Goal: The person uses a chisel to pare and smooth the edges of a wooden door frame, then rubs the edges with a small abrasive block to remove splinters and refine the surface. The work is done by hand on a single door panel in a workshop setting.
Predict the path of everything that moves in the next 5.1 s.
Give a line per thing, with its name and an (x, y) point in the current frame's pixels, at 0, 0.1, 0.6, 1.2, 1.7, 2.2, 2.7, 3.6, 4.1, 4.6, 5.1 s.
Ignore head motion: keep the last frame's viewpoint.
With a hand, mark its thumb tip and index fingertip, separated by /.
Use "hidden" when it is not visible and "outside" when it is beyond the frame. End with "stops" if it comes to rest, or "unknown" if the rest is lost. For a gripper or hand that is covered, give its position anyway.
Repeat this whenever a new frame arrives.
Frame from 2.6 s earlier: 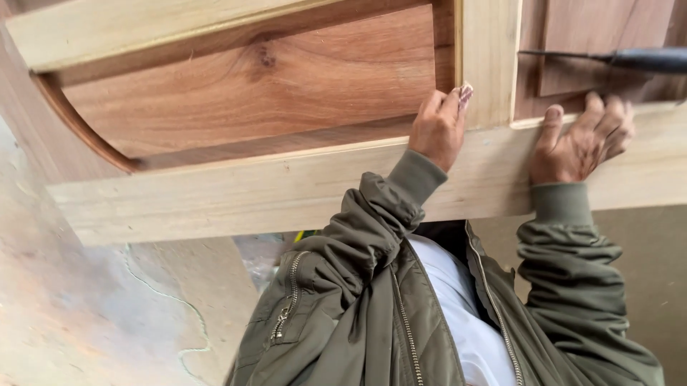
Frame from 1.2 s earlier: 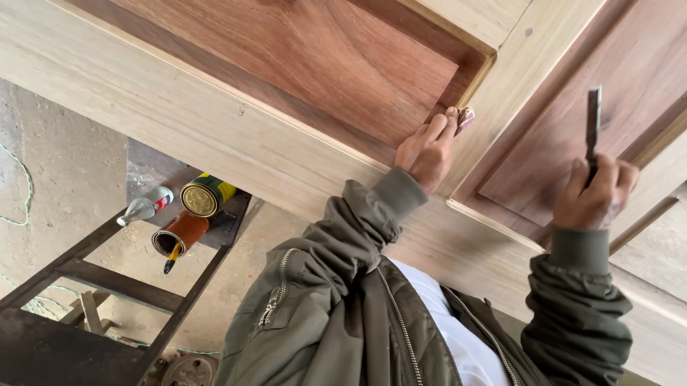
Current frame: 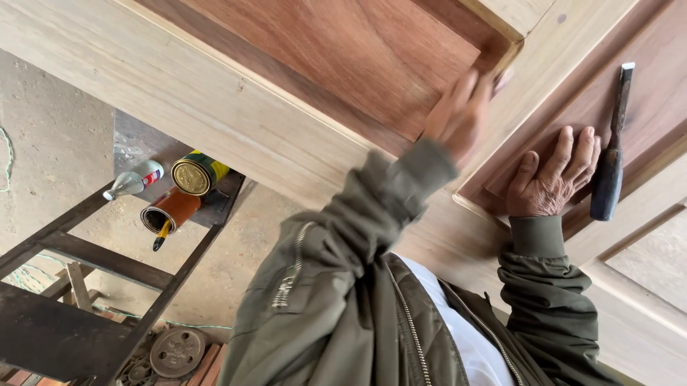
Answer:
small folded piece of sandpaper: (501, 79) (458, 135) (477, 102) (509, 57) (510, 61) (513, 49) (479, 97) (427, 170) (472, 111) (422, 169) (450, 144)
left hand: (480, 94)/(487, 90) (442, 142)/(448, 124) (463, 116)/(470, 97) (496, 72)/(489, 83) (492, 75)/(482, 86) (495, 64)/(493, 72) (511, 47)/(510, 53) (422, 167)/(419, 171) (467, 116)/(467, 114) (426, 168)/(417, 169) (442, 148)/(447, 138)

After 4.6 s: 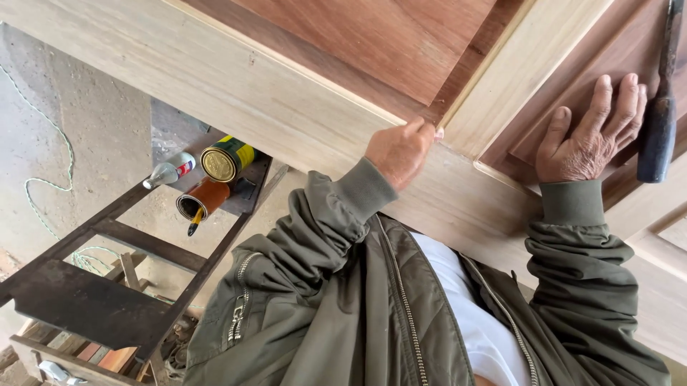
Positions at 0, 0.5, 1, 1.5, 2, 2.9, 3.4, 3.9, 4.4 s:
small folded piece of sandpaper: (438, 134) (466, 105) (496, 63) (503, 70) (473, 105) (481, 146) (414, 105) (426, 114) (427, 112)
left hand: (441, 133)/(432, 136) (458, 111)/(463, 99) (484, 69)/(498, 46) (493, 74)/(500, 58) (468, 100)/(457, 111) (428, 178)/(434, 153) outside outside outside
right hand: (567, 110)/(604, 80) (568, 108)/(605, 79) (569, 108)/(607, 79) (571, 108)/(608, 79) (570, 108)/(608, 79) (474, 147)/(487, 156) (422, 115)/(430, 121) (430, 120)/(438, 131) (431, 125)/(440, 125)

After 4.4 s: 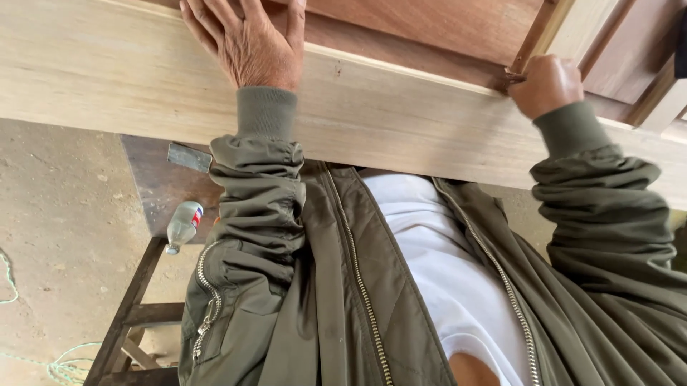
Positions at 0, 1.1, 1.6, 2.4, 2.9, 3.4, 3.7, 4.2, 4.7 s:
small folded piece of sandpaper: (513, 75) (556, 3) outside (520, 91) (536, 87) (543, 69) (541, 77) outside outside
right hand: (525, 86)/(529, 84) (556, 14)/(566, 22) outside (515, 90)/(533, 98) (531, 77)/(538, 91) (547, 63)/(549, 69) (539, 79)/(540, 85) outside outside

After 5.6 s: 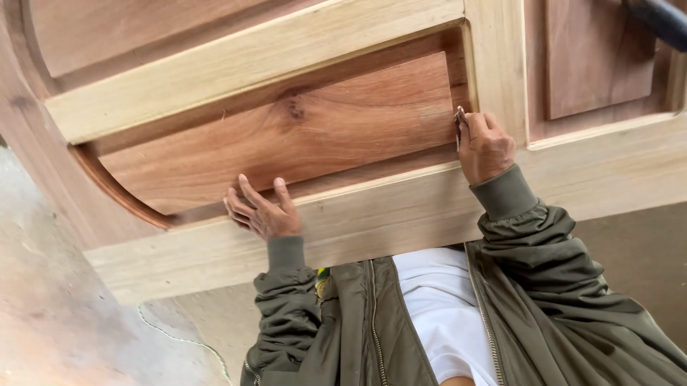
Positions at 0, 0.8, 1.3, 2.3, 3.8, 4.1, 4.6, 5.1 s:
small folded piece of sandpaper: (460, 122) (448, 52) (446, 45) (452, 40) (459, 111) (454, 54) (449, 50) (450, 39)
left hand: (280, 180)/(241, 177) (283, 113)/(256, 98) (282, 111)/(256, 97) (286, 117)/(257, 103) stops
right hand: (461, 125)/(465, 124) (461, 64)/(453, 60) (460, 63)/(453, 53) (455, 72)/(456, 55) (455, 121)/(459, 115) (452, 68)/(458, 57) (450, 56)/(454, 53) (454, 53)/(453, 52)

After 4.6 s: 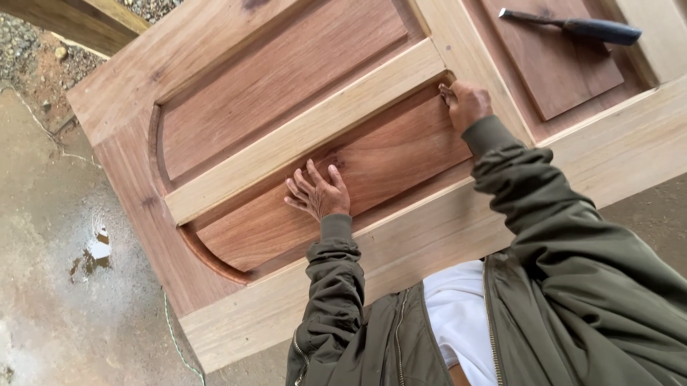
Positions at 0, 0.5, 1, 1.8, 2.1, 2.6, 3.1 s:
small folded piece of sandpaper: (445, 92) (443, 84) (447, 91) (442, 84) (468, 131) (462, 120) (469, 138)
right hand: (447, 96)/(450, 93) (449, 92)/(449, 92) (449, 104)/(454, 99) (450, 94)/(444, 89) (469, 136)/(466, 132) (465, 129)/(461, 124) (476, 134)/(468, 134)

